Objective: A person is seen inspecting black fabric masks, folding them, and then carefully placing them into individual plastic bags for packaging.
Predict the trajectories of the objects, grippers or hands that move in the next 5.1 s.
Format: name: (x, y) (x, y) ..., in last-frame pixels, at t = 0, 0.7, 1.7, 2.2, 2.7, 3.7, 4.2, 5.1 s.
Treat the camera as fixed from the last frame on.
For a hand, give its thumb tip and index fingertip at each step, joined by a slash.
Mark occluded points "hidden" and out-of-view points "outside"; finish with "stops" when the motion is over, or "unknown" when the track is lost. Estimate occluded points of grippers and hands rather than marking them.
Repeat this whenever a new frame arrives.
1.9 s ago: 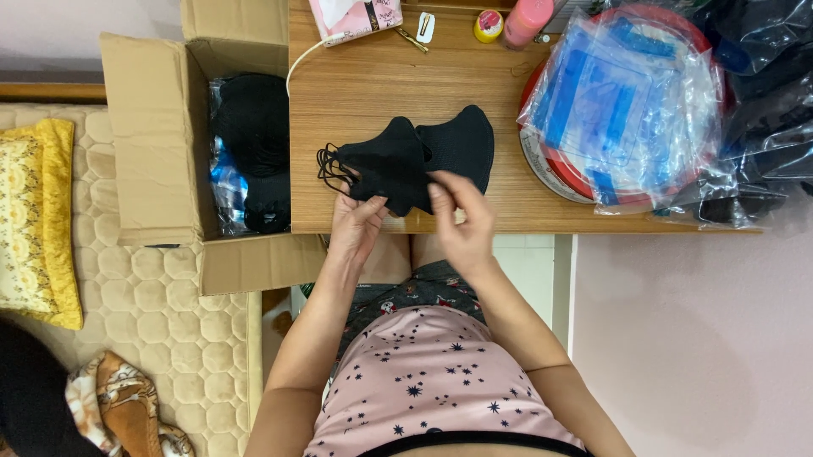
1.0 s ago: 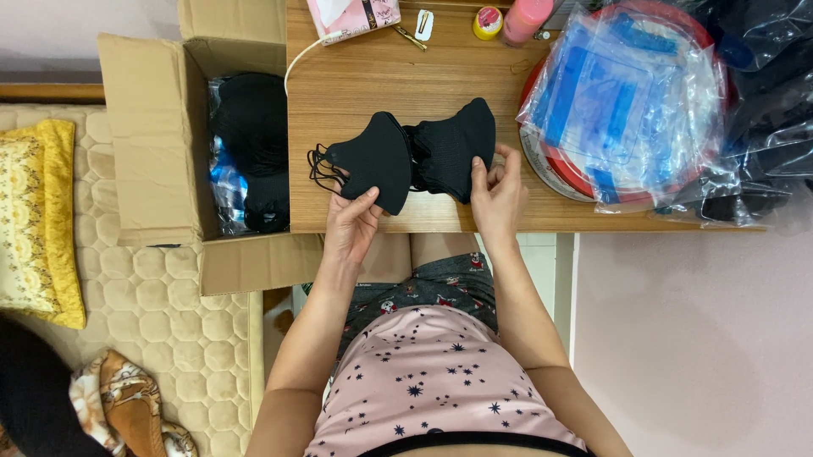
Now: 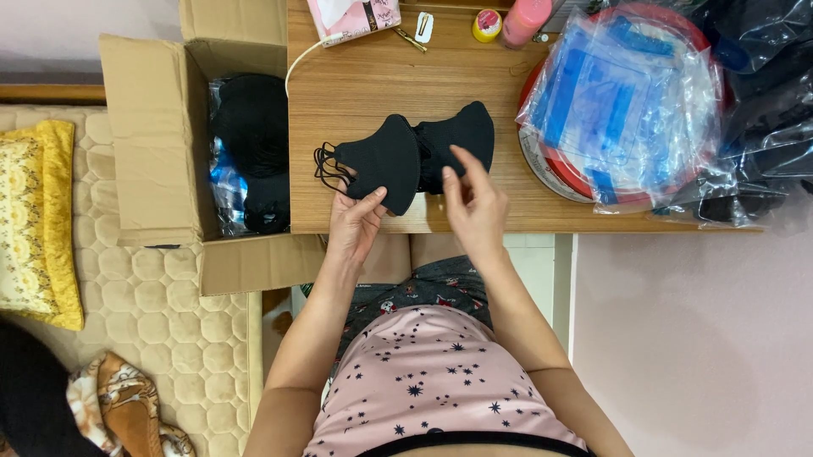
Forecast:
black fabric mask: (384, 163) (385, 161) (418, 160) (463, 135) (457, 146) stops
black fabric mask: hidden hidden hidden (371, 158) (380, 160) (385, 161) stops
right hand: (449, 169)/(451, 149) (406, 195)/(412, 157) (452, 182)/(450, 176) (488, 156)/(484, 159) (479, 163)/(499, 141) (409, 183)/(419, 145) (408, 183)/(417, 144) (413, 189)/(402, 178)

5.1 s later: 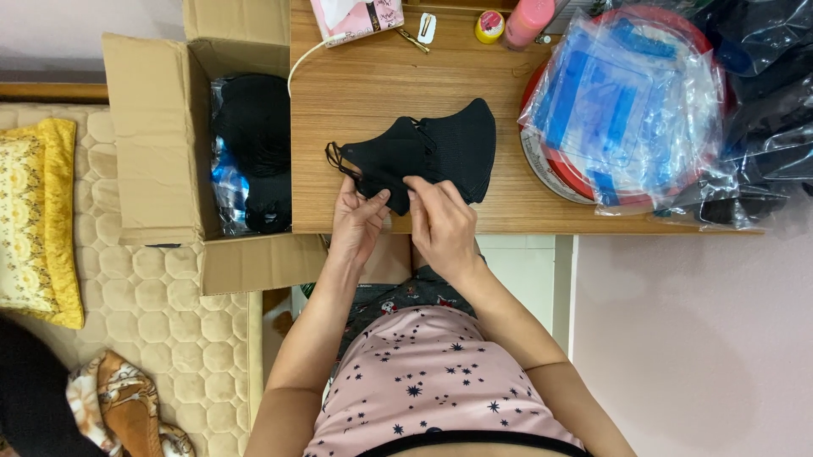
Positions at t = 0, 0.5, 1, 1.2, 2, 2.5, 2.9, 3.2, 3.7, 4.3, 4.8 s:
stack of black fabric masks: (460, 150) (460, 150) (460, 150) (460, 150) (460, 150) (460, 150) (460, 150) (460, 150) (455, 156) (445, 157) (453, 175)
black fabric mask: (390, 163) (464, 135) (458, 147) (457, 147) (460, 147) (460, 147) (460, 147) hidden hidden hidden hidden
black fabric mask: hidden (380, 163) (375, 160) (376, 160) (381, 162) (386, 161) (378, 182) (458, 137) (454, 153) hidden hidden
left hand: (387, 194)/(366, 166) (380, 192)/(358, 163) (373, 192)/(351, 166) (373, 193)/(352, 166) (379, 192)/(358, 164) (386, 192)/(363, 161) (393, 200)/(371, 157) (380, 201)/(362, 167) (424, 192)/(420, 160) (414, 177)/(401, 137) (442, 191)/(451, 126)
right hand: (414, 190)/(403, 178) (487, 164)/(487, 162) (481, 165)/(484, 155) (480, 164)/(496, 141) (475, 166)/(473, 145) (407, 185)/(416, 168) (415, 193)/(408, 184) (479, 160)/(481, 157) (466, 167)/(514, 139) (446, 174)/(469, 149) (440, 195)/(463, 159)

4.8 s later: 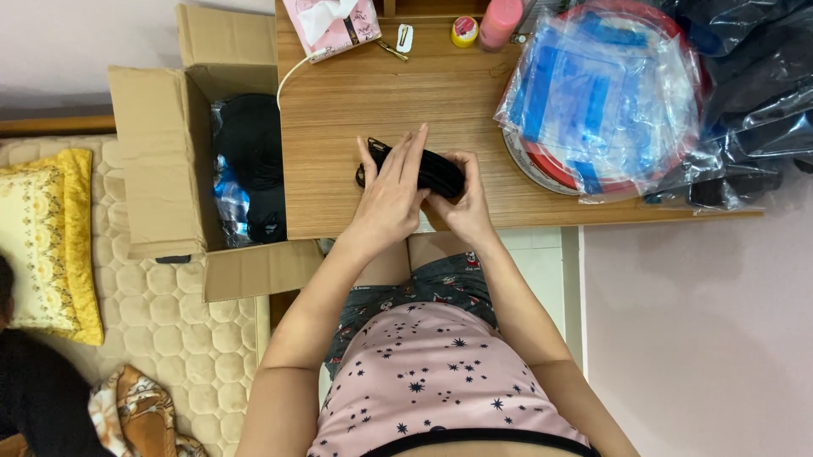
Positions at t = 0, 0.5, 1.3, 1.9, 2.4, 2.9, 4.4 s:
stack of black fabric masks: (426, 170) (426, 176) (409, 174) (475, 171) (471, 184) (458, 156) (458, 159)
left hand: (425, 190)/(425, 125) (423, 195)/(435, 138) (407, 201)/(388, 166) (464, 198)/(470, 181) (531, 122)/(513, 90) (551, 126)/(533, 91) (548, 121)/(555, 57)
right hand: (424, 194)/(442, 158) (421, 195)/(434, 163) (401, 167)/(445, 159) (457, 179)/(464, 168) (452, 182)/(461, 162) (453, 185)/(460, 167) (457, 197)/(466, 180)

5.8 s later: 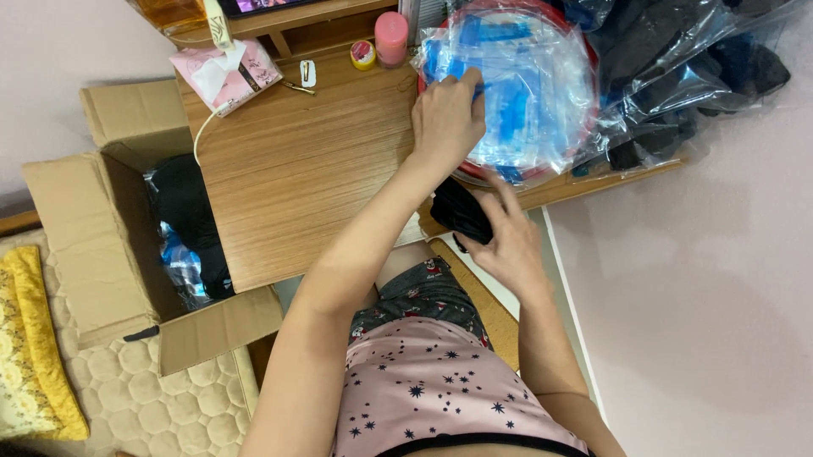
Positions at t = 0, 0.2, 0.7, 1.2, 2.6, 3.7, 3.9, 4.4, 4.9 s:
stack of black fabric masks: (461, 212) (470, 201) (486, 196) (488, 195) (357, 193) (355, 202) (354, 188) (346, 191) (343, 194)
clear plastic bag with blue strip: (498, 99) (504, 97) (544, 80) (362, 110) (288, 182) (307, 162) (311, 160) (313, 179) (310, 183)
left hand: (474, 101)/(475, 85) (493, 90)/(506, 61) (554, 37)/(591, 6) (322, 83)/(293, 45) (319, 194)/(318, 194) (350, 208)/(289, 165) (348, 208)/(329, 179) (343, 210)/(342, 199) (312, 198)/(317, 194)
right hand: (461, 239)/(469, 198) (472, 226)/(475, 182) (477, 207)/(488, 169) (481, 209)/(492, 180) (344, 205)/(356, 189) (350, 220)/(351, 182) (349, 202)/(358, 177) (357, 198)/(363, 171) (355, 203)/(365, 177)

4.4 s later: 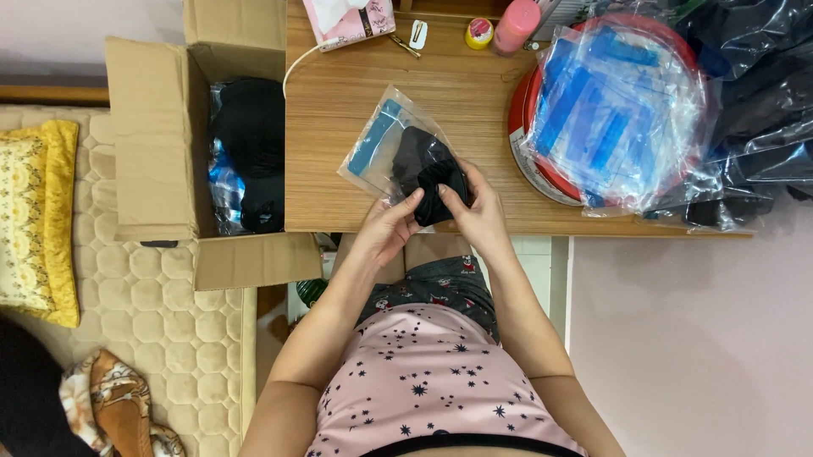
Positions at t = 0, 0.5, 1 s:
stack of black fabric masks: (429, 175) (424, 176) (395, 151)
left hand: (418, 193)/(415, 181) (392, 172)/(391, 168) (379, 156)/(395, 154)
right hand: (440, 186)/(451, 159) (438, 190)/(452, 166) (480, 192)/(479, 175)

